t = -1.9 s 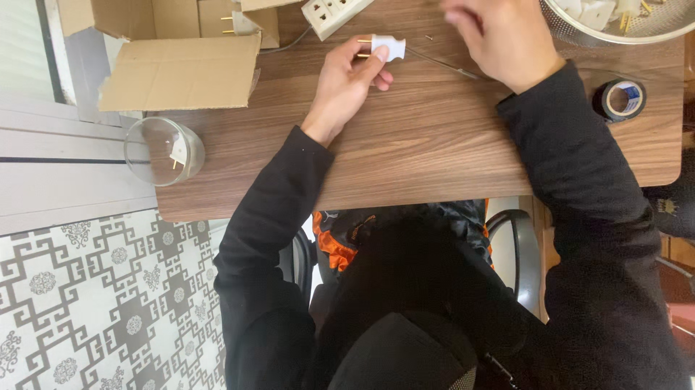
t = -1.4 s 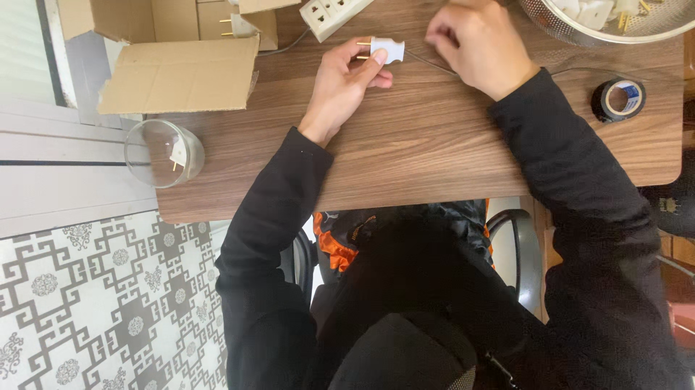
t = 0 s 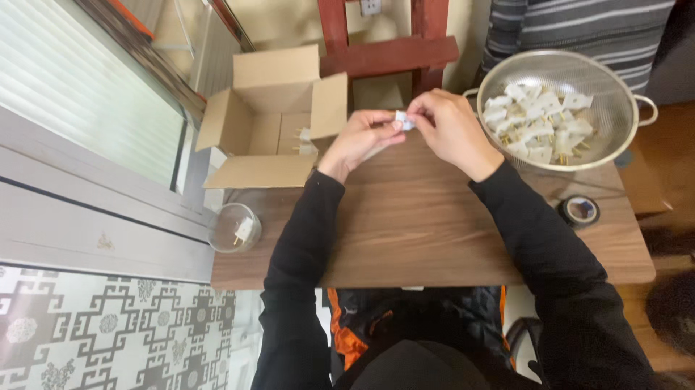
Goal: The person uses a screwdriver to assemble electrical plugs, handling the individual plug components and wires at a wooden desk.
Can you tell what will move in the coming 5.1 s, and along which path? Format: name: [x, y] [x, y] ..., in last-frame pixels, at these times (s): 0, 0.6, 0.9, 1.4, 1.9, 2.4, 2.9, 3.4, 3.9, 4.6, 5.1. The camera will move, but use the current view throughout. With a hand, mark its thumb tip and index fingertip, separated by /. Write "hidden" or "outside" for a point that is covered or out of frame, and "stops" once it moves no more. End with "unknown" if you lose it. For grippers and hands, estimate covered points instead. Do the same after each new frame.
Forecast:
white two-pin plug: [403, 120] [402, 109] [404, 109] [405, 110] [404, 109] [403, 107] [402, 108] [403, 107] [408, 106] stops
left hand: [404, 123]/[405, 116] [403, 110]/[406, 105] stops
right hand: [414, 119]/[413, 115] [411, 108]/[409, 110] [411, 107]/[407, 108] [410, 106]/[407, 107] [412, 113]/[411, 111] [411, 113]/[411, 110] [411, 114]/[410, 111] [409, 109]/[406, 108] [412, 101]/[415, 101] [410, 107]/[411, 107] [408, 112]/[412, 91]

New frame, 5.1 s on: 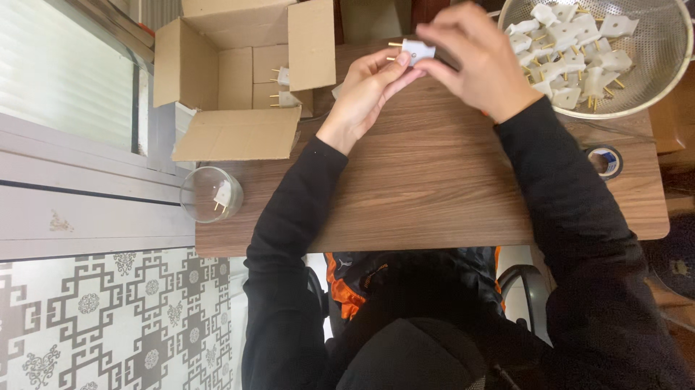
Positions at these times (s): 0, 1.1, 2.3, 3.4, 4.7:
white two-pin plug: [417, 52] [423, 133] [418, 115] [392, 94] [393, 98]
orange screwdriver: hidden [486, 107] [486, 107] [444, 90] [427, 118]
left hand: [409, 60]/[420, 52] [418, 137]/[419, 130] [417, 121]/[422, 111] [386, 101]/[392, 92] [389, 103]/[392, 95]
right hand: [414, 63]/[421, 34] [431, 129]/[430, 124] [424, 118]/[424, 103] [449, 94]/[452, 84] [428, 118]/[430, 117]

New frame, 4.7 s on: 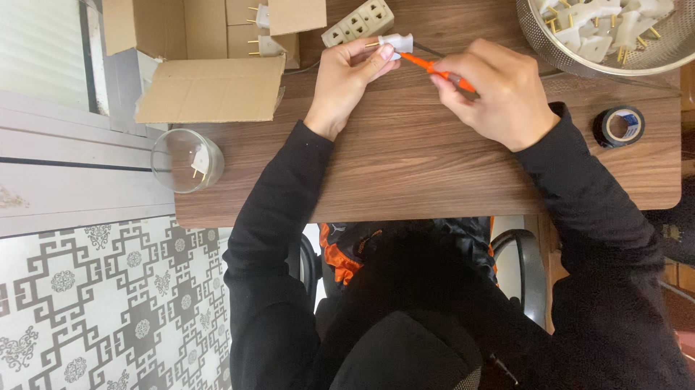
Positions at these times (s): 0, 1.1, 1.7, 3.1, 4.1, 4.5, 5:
orange screwdriver: [437, 70] [434, 70] [441, 64] [439, 62] [443, 58] [440, 62] [432, 65]
right hand: [437, 71]/[440, 69] [424, 79]/[452, 72] [432, 73]/[460, 65] [444, 71]/[454, 66] [450, 62]/[458, 57] [441, 67]/[457, 63] [433, 74]/[440, 65]

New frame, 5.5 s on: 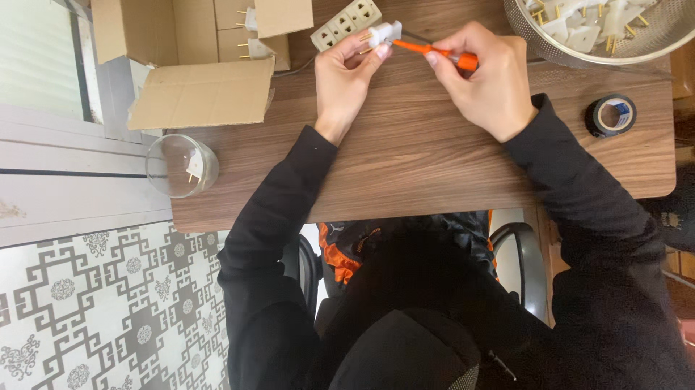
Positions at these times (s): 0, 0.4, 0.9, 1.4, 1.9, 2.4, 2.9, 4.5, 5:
white two-pin plug: [384, 35] [387, 39] [386, 39] [387, 38] [389, 36] [393, 77] [391, 70] hidden hidden
orange screwdriver: [437, 53] [429, 64] [434, 62] [438, 58] [442, 56] [446, 21] [446, 35] [474, 32] [474, 32]
cream power strip: [345, 25] [345, 25] [345, 25] [345, 25] [345, 25] [345, 25] [345, 25] [358, 32] [361, 33]
left hand: [387, 49]/[382, 31] [388, 53]/[386, 35] [390, 51]/[389, 30] [391, 52]/[391, 30] [393, 50]/[392, 30] [388, 89]/[387, 73] [386, 82]/[383, 55] [352, 58]/[333, 22] [353, 57]/[334, 21]
right hand: [431, 53]/[439, 53] [429, 70]/[433, 57] [428, 65]/[437, 57] [430, 59]/[439, 58] [432, 57]/[442, 57] [457, 39]/[453, 25] [430, 56]/[432, 33] unknown

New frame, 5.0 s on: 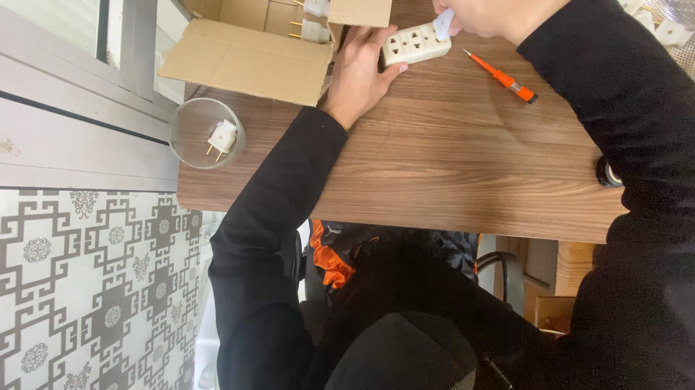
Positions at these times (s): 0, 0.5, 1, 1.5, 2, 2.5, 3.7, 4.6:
left hand: [402, 67]/[393, 27] [400, 69]/[393, 31] [398, 66]/[390, 7] [398, 72]/[393, 17] [399, 71]/[395, 17] [398, 70]/[389, 19] [401, 68]/[396, 22] [400, 67]/[396, 22]

